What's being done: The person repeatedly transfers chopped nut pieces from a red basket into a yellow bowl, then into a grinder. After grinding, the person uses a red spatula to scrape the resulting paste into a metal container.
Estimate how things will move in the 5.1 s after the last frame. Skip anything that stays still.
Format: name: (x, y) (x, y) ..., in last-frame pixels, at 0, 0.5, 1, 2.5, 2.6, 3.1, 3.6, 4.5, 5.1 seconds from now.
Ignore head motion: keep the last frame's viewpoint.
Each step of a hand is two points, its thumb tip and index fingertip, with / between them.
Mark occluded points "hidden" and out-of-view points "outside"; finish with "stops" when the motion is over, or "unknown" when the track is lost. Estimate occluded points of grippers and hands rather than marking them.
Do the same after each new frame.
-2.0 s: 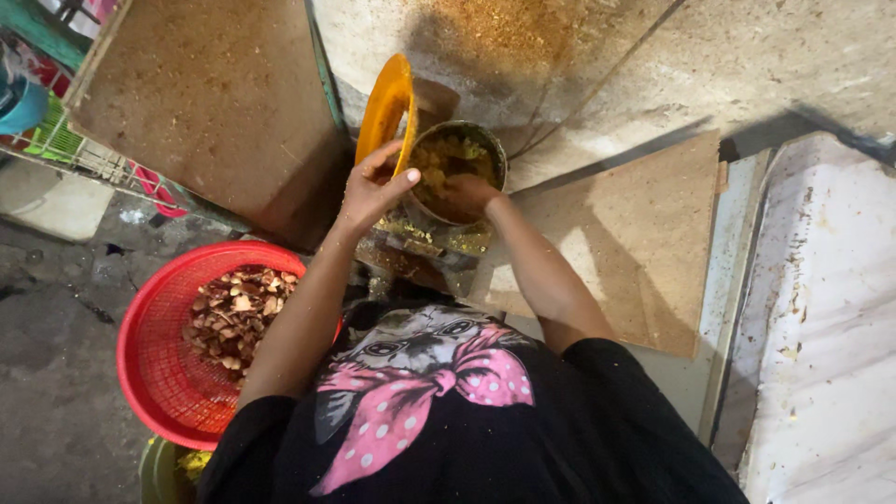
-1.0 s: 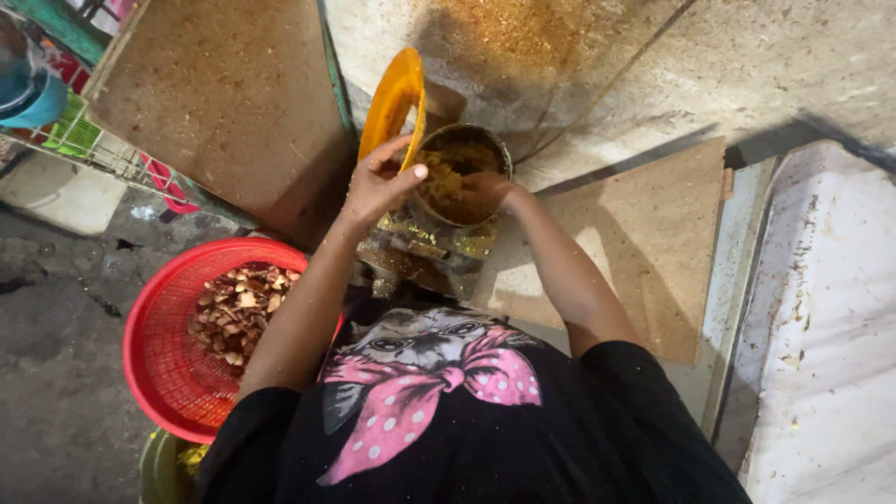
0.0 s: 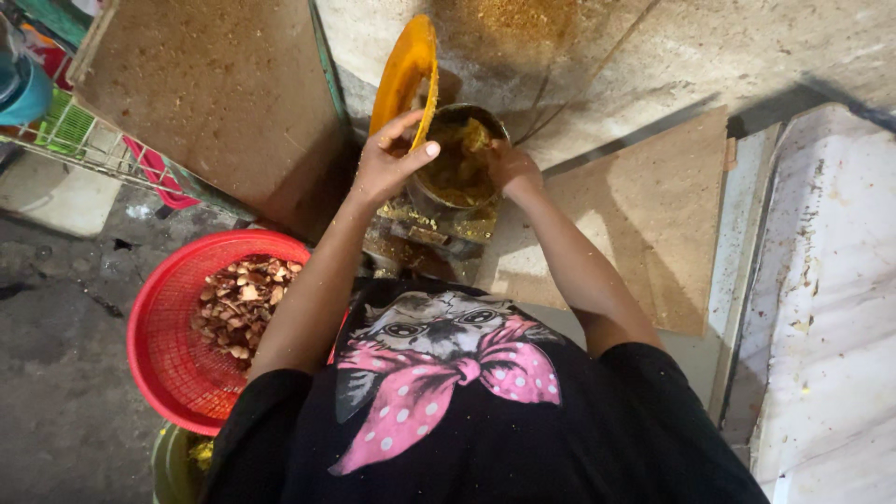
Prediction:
yellow plastic bowl with a hole: (406, 84) (414, 84) (416, 81) (393, 91) (394, 89) (413, 80) (373, 70) (388, 73) (394, 76)
red spatula: hidden (476, 123) (473, 131) hidden hidden hidden hidden (468, 143) (458, 129)
left hand: (434, 148)/(427, 114) (437, 150)/(431, 116) (438, 145)/(431, 114) (415, 150)/(407, 120) (414, 150)/(407, 119) (434, 141)/(427, 108) (402, 130)/(391, 99) (413, 139)/(406, 107) (417, 142)/(411, 109)
right hand: (488, 150)/(494, 141) (486, 148)/(492, 124) (486, 144)/(490, 137) (489, 193)/(492, 191) (484, 196)/(486, 194) (459, 192)/(458, 186) (472, 148)/(472, 150) (457, 154)/(461, 152) (475, 140)/(480, 137)

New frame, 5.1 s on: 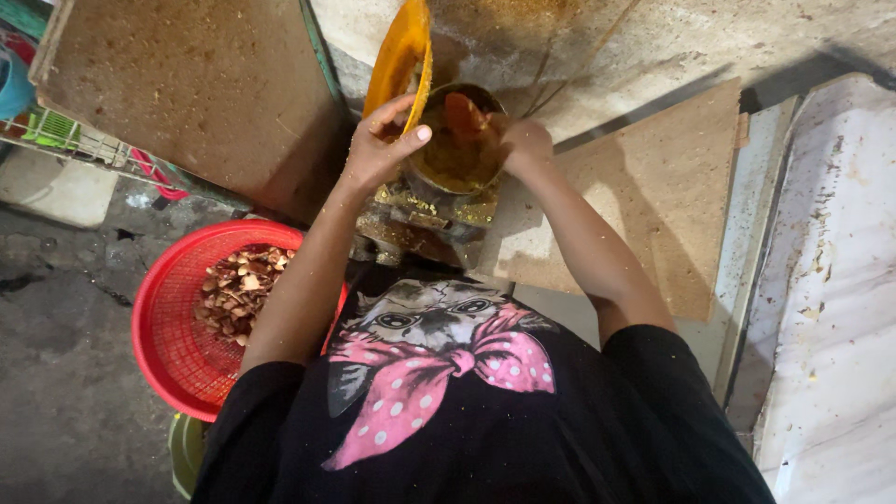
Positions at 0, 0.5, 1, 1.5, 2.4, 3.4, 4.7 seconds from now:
yellow plastic bowl with a hole: (400, 64) (398, 68) (384, 73) (266, 286) (244, 309) stops
red spatula: (466, 118) (506, 79) (476, 155) (551, 128) (550, 255) hidden hidden
left hand: (426, 133)/(418, 99) (424, 132)/(417, 97) (408, 130)/(397, 98) (201, 320)/(230, 281) (379, 206)/(396, 193) (443, 179)/(378, 108) (452, 180)/(387, 105)
right hand: (484, 129)/(489, 126) (524, 118)/(532, 88) (512, 180)/(491, 151) (546, 158)/(549, 147) (540, 274)/(542, 263) (438, 160)/(435, 155) (481, 148)/(463, 139)

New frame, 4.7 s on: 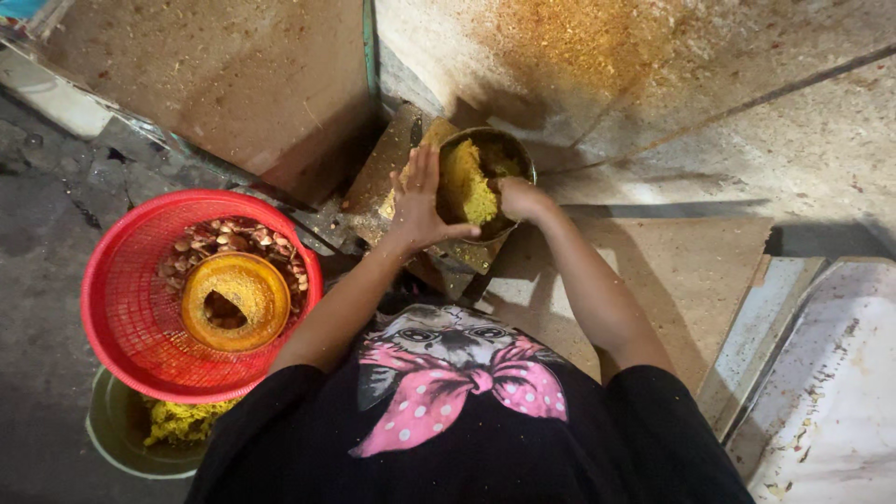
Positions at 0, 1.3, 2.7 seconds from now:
clump of yellow paste: (468, 183) (183, 296) hidden
left hand: (476, 237)/(431, 148) outside/(102, 279) (240, 194)/(238, 154)
right hand: (507, 203)/(491, 188) (223, 276)/(220, 276) (432, 172)/(442, 148)

